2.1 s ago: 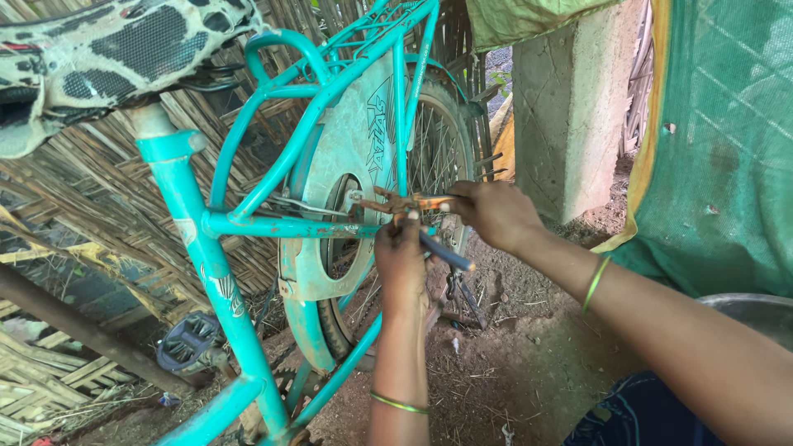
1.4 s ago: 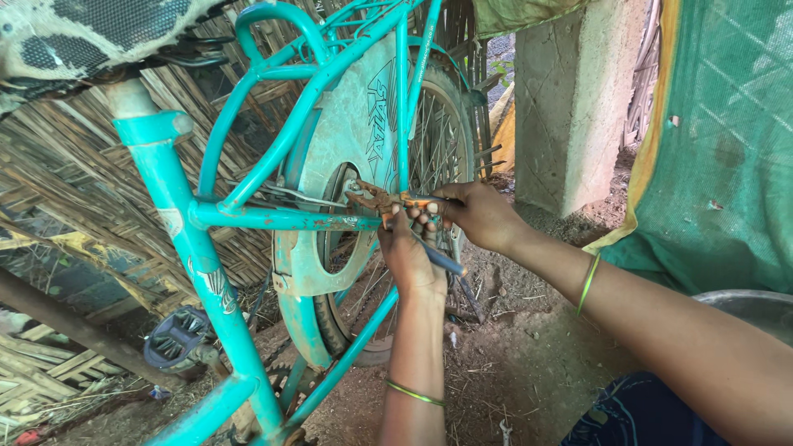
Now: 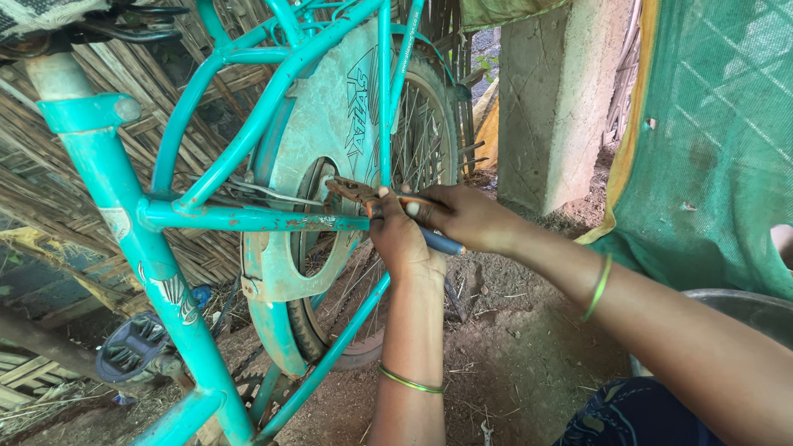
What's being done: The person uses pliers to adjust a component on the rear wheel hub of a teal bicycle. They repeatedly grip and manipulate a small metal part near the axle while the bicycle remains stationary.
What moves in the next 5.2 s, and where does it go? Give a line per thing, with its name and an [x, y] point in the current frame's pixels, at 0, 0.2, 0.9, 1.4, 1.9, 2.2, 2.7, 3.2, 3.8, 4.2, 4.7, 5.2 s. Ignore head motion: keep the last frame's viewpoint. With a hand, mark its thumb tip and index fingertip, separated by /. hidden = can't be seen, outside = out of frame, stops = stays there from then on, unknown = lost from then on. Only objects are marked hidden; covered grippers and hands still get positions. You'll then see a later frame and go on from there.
rusty pliers with orange and blue handles: [389, 207] [390, 202] [393, 198] [403, 197] [405, 203] [412, 211] [409, 198] [404, 206] [404, 206] [400, 209] [394, 210] [400, 197]
left hand: [378, 192]/[391, 189] [381, 188]/[399, 188] [402, 182]/[410, 185] [416, 184]/[432, 184] [418, 189]/[424, 195] [411, 190]/[425, 203] [423, 211]/[424, 217] [405, 205]/[408, 224] [410, 208]/[409, 221] [409, 203]/[407, 218] [407, 208]/[406, 214] [415, 194]/[427, 197]
right hand: [412, 210]/[413, 195] [422, 230]/[410, 199] [430, 233]/[437, 186] [429, 234]/[443, 184] [428, 239]/[427, 242] [432, 221]/[432, 227] [449, 187]/[443, 174] [433, 195]/[429, 184] [429, 196]/[425, 185] [429, 202]/[423, 193] [432, 268]/[425, 195] [428, 228]/[444, 192]

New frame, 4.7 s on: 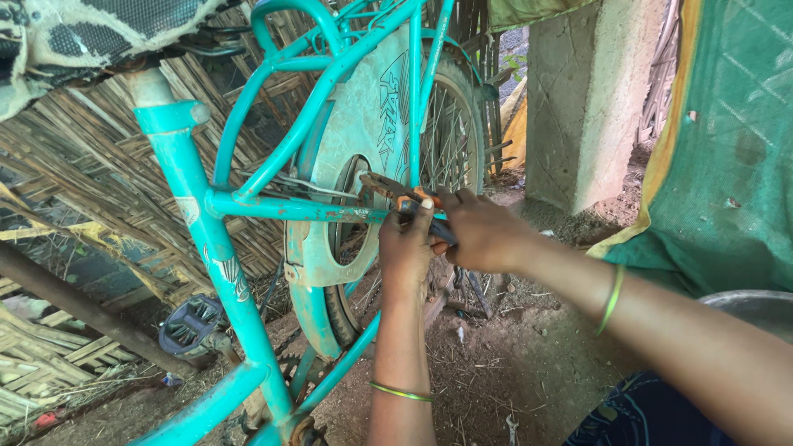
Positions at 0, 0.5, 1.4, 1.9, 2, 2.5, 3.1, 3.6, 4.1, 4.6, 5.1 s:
rusty pliers with orange and blue handles: [415, 202] [420, 189] [419, 204] [445, 199] [446, 201] [422, 198] [416, 197] [416, 188] stops
left hand: [427, 200]/[426, 206] [434, 186]/[446, 190] [435, 176]/[440, 189] [443, 202]/[444, 189] [436, 193]/[436, 191] [417, 198]/[427, 199] [407, 194]/[415, 186] [408, 191]/[417, 179] [404, 185]/[417, 174] stops
right hand: [452, 256]/[444, 187] [447, 218]/[462, 184] [452, 234]/[450, 237] [466, 217]/[463, 227] [461, 212]/[457, 218] [454, 187]/[455, 182] [442, 195]/[435, 187] [447, 183]/[435, 169] [444, 178]/[429, 166] [443, 175]/[431, 160] [445, 173]/[433, 159]

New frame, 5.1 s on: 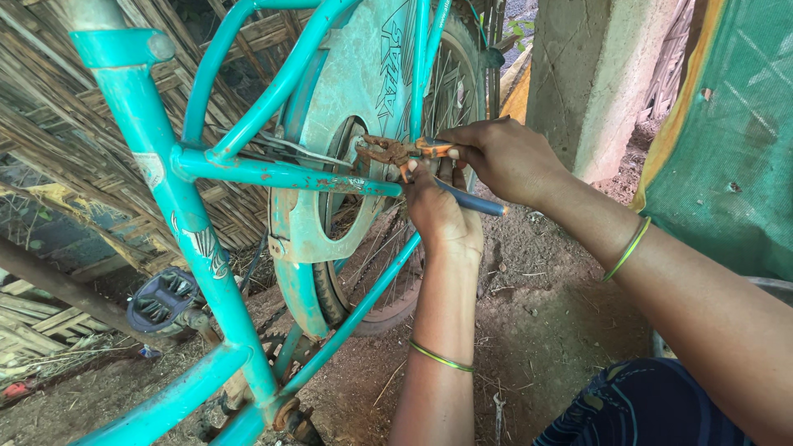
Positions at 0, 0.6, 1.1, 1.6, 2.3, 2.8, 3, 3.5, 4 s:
rusty pliers with orange and blue handles: [421, 164] [418, 167] [422, 167] [418, 169] [432, 167] [437, 182] [437, 178] [422, 170] [425, 168]
left hand: [411, 162]/[423, 150] [414, 160]/[427, 155] [428, 162]/[432, 160] [431, 154]/[450, 153] [439, 156]/[449, 186] [443, 179]/[450, 200] [440, 178]/[443, 184] [415, 175]/[425, 172] [422, 176]/[433, 161]
right hand: [456, 152]/[442, 136] [464, 238]/[439, 144] [459, 204]/[476, 164] [449, 210]/[462, 160] [466, 204]/[462, 211] [474, 170]/[477, 162] [471, 162]/[468, 153] [462, 161]/[459, 149] [465, 159]/[461, 146]

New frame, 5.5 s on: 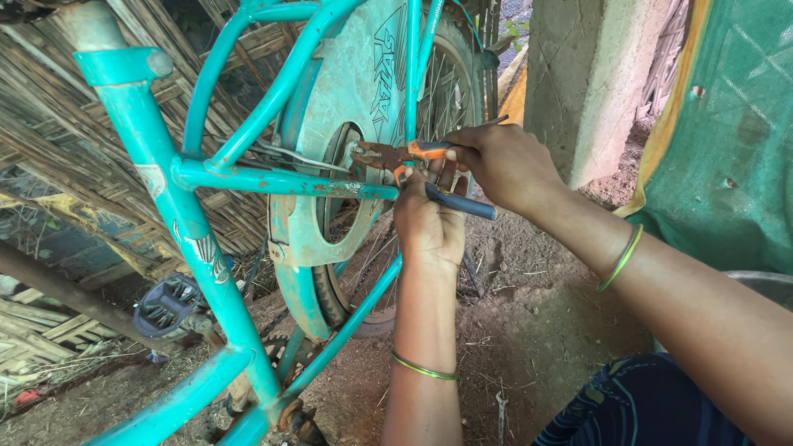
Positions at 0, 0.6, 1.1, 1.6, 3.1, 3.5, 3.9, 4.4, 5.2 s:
rusty pliers with orange and blue handles: [416, 164] [413, 169] [416, 165] [417, 164] [475, 222] [457, 240] [433, 242] [392, 207] [363, 226]
left hand: [409, 171]/[424, 156] [409, 171]/[424, 162] [427, 152]/[444, 148] [437, 141]/[445, 154] [473, 233]/[472, 231] [438, 247]/[449, 243] [417, 246]/[428, 238] [371, 204]/[384, 186] [338, 218]/[347, 220]
right hand: [454, 154]/[448, 140] [461, 222]/[451, 148] [448, 196]/[469, 161] [461, 203]/[470, 166] [510, 231]/[504, 240] [493, 240]/[489, 246] [479, 234]/[477, 250] [473, 216]/[462, 221] [390, 277]/[372, 267]

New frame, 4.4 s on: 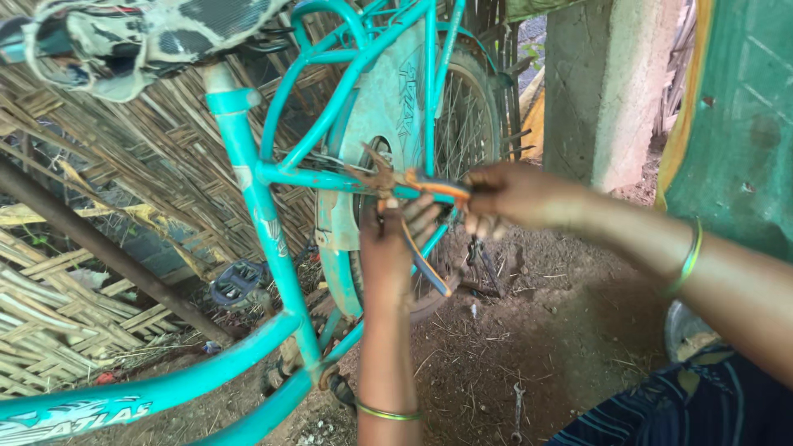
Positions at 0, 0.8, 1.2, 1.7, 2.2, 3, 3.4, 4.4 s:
rusty pliers with orange and blue handles: [405, 203] [385, 219] [415, 248] [467, 217] [487, 237] [459, 247] [457, 242] [459, 239]
left hand: [390, 201]/[399, 189] [366, 214]/[373, 216] [416, 242]/[392, 235] [418, 261]/[409, 263] [422, 305]/[392, 270] [428, 304]/[404, 262] [425, 299]/[405, 259] [437, 315]/[416, 254]
right hand: [464, 208]/[458, 213] [405, 256]/[393, 251] [427, 275]/[415, 267] [457, 249]/[461, 245] [481, 263]/[476, 260] [447, 279]/[462, 257] [436, 275]/[462, 245] [442, 256]/[445, 257]

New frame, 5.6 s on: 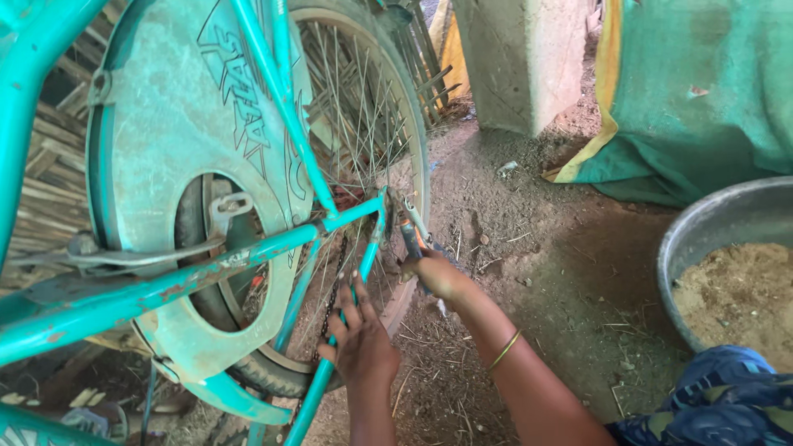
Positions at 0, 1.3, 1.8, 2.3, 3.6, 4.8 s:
rusty pliers with orange and blue handles: [410, 235] [421, 284] [413, 312] [416, 245] [399, 242] [447, 316]
left hand: [383, 351]/[352, 279] [381, 341]/[353, 268] [383, 352]/[363, 267] [382, 357]/[384, 286] [384, 358]/[385, 300] [386, 354]/[392, 295]
right hand: [403, 268]/[400, 268] [426, 326]/[407, 312] [404, 346]/[390, 332] [400, 286]/[392, 270] [381, 271]/[419, 248] [434, 334]/[434, 332]

